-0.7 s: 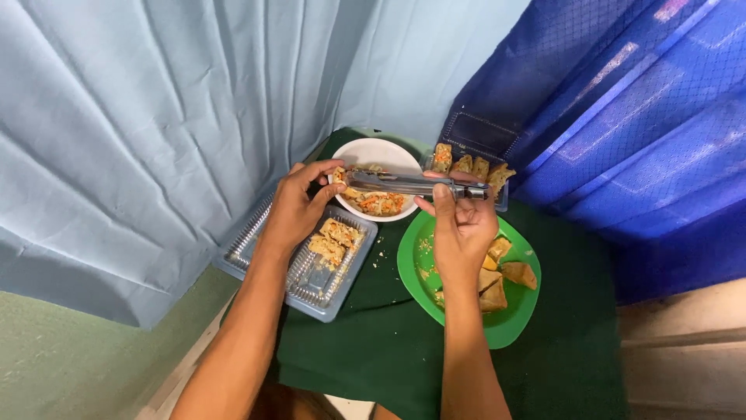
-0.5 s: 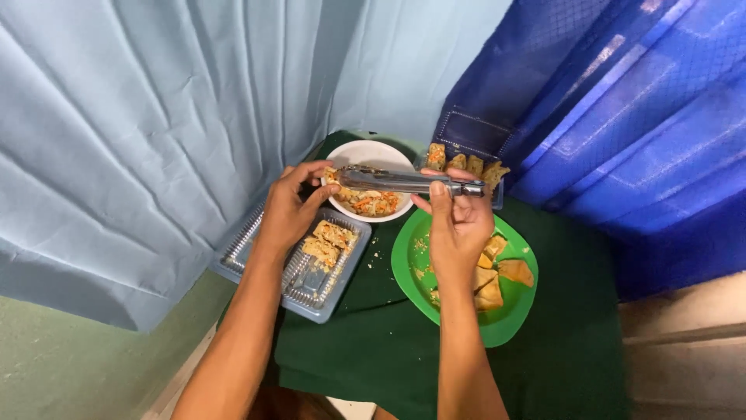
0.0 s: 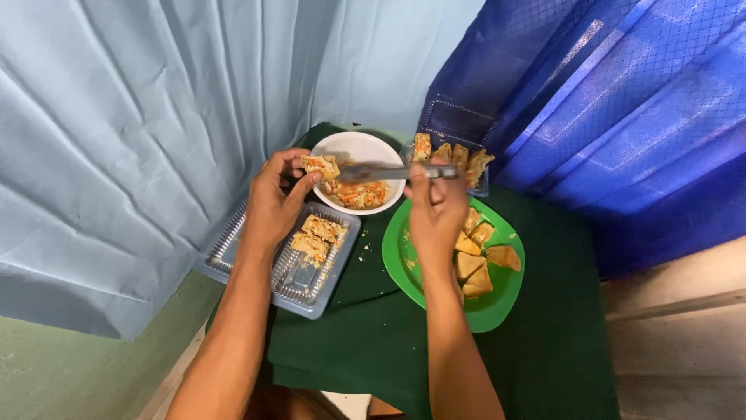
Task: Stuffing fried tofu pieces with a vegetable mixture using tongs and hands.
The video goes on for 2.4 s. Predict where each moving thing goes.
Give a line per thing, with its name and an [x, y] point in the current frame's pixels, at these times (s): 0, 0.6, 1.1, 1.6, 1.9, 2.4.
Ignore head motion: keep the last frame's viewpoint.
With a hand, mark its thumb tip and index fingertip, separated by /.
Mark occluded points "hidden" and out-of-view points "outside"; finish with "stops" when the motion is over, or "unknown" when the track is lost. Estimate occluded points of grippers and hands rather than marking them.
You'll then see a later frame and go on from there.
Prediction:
metal tongs: [396, 173] [374, 172] [419, 167] [398, 166] [404, 169] [393, 172]
right hand: [416, 168]/[428, 160] [385, 173]/[401, 160] [431, 167]/[438, 162] [405, 167]/[421, 156] [416, 170]/[427, 158] [424, 168]/[434, 160]

